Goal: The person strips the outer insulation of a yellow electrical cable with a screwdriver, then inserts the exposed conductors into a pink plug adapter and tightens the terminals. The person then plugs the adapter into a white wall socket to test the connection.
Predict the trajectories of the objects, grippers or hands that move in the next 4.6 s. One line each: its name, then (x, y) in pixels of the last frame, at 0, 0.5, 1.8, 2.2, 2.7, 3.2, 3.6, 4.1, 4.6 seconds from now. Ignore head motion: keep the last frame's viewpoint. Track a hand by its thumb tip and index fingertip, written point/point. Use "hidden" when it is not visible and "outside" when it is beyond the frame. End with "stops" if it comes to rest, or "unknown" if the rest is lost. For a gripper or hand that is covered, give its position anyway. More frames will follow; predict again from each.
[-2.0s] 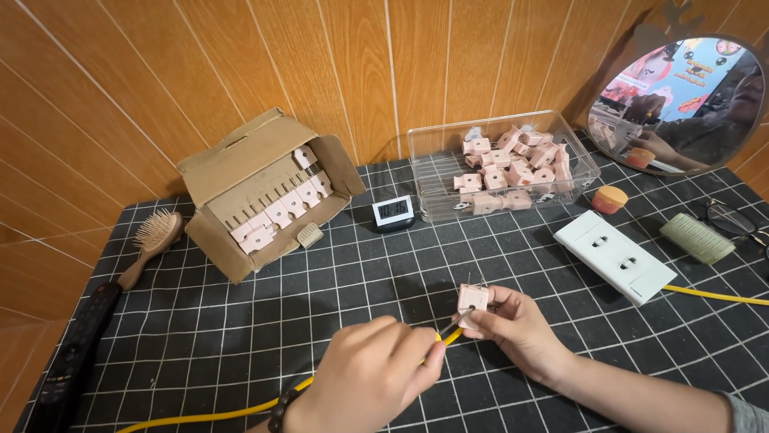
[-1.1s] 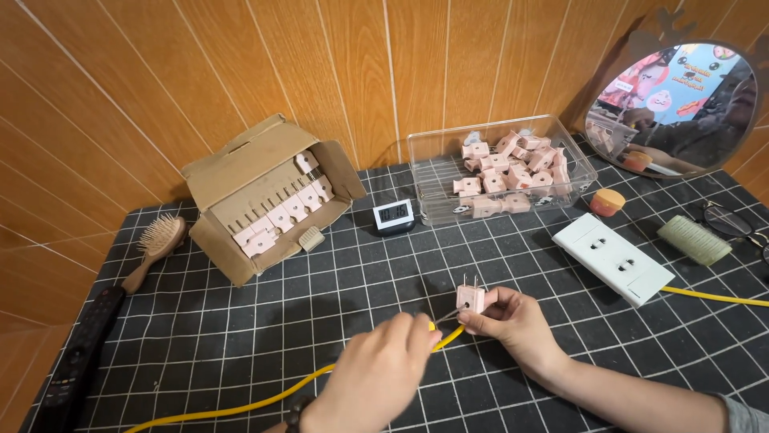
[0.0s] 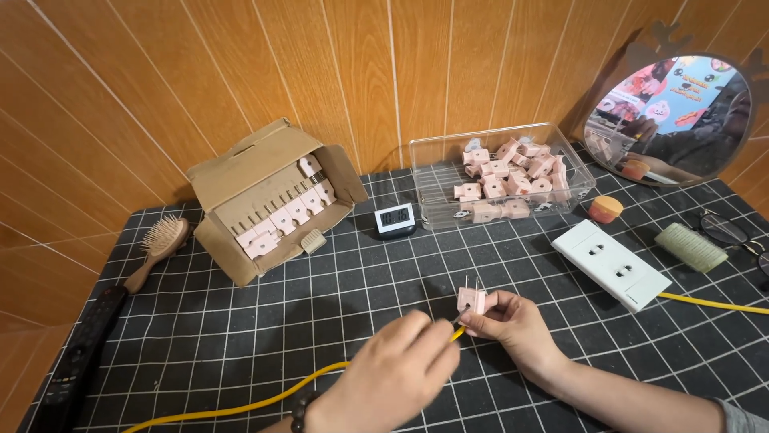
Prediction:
pink plug with yellow cable: (471, 302) (471, 302) (473, 301) (478, 293) (475, 294) (477, 290) (472, 337) (438, 310) (441, 320)
yellow-handled screwdriver: (449, 322) (432, 321) (452, 327) (419, 315) (390, 271) (373, 294) stops
white double socket with yellow cable: (610, 263) (610, 263) (610, 263) (610, 263) (610, 263) (610, 263) (610, 263) (606, 262) (493, 326)
left hand: (440, 345)/(444, 352) (437, 334)/(418, 332) (452, 345)/(449, 340) (424, 324)/(435, 308) (378, 284)/(386, 268) (493, 427)/(509, 402) (465, 349)/(460, 307) (430, 313)/(434, 295) (437, 323)/(439, 305)
right hand: (465, 318)/(473, 312) (465, 317)/(472, 313) (468, 318)/(475, 312) (470, 311)/(482, 301) (469, 308)/(469, 285) (484, 290)/(462, 261) (471, 332)/(474, 338) (575, 297)/(619, 245) (498, 372)/(488, 296)

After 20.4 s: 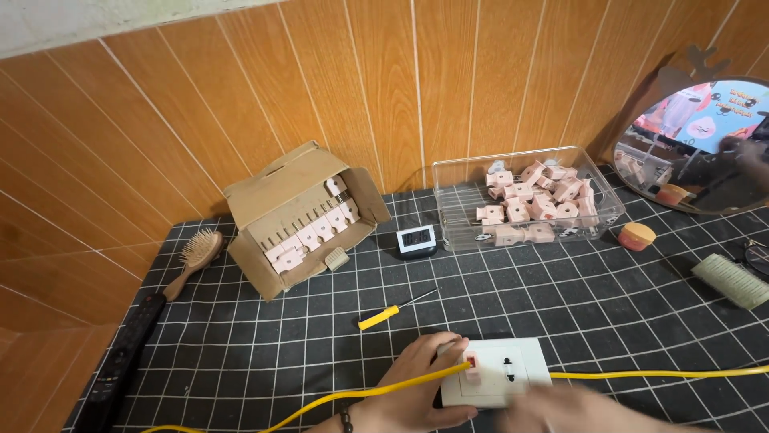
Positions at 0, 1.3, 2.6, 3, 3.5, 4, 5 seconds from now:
pink plug with yellow cable: (471, 367) (519, 357) (505, 354) stops
left hand: (470, 414)/(468, 340) (473, 412)/(468, 341) (470, 401)/(458, 319) (471, 400)/(463, 323) (472, 402)/(461, 322) (471, 402)/(463, 331) (471, 401)/(466, 329)
right hand: (503, 423)/(508, 414) (511, 371)/(499, 340) (505, 396)/(507, 312) (505, 395)/(501, 318) (504, 396)/(501, 317) (504, 394)/(493, 329) (505, 393)/(494, 328)

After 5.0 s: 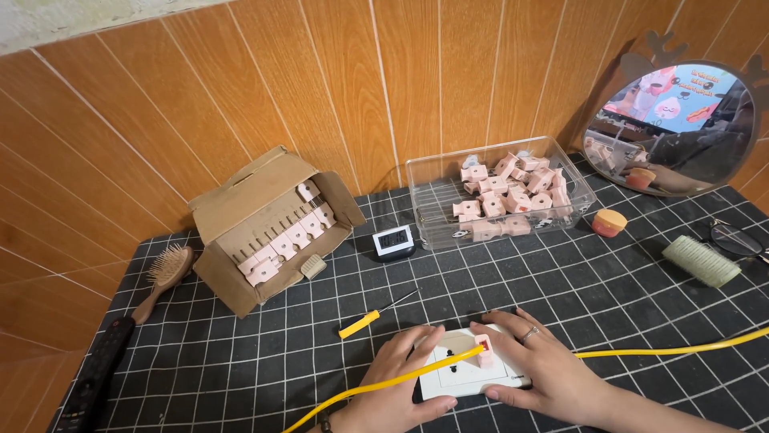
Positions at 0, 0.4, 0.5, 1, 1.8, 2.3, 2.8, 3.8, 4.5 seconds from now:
right hand: (485, 393)/(472, 327) (485, 393)/(471, 328) (485, 393)/(472, 328) (485, 392)/(472, 325) (485, 395)/(485, 310) (485, 395)/(486, 310) (484, 395)/(488, 306) (485, 393)/(478, 319) (486, 394)/(480, 318)

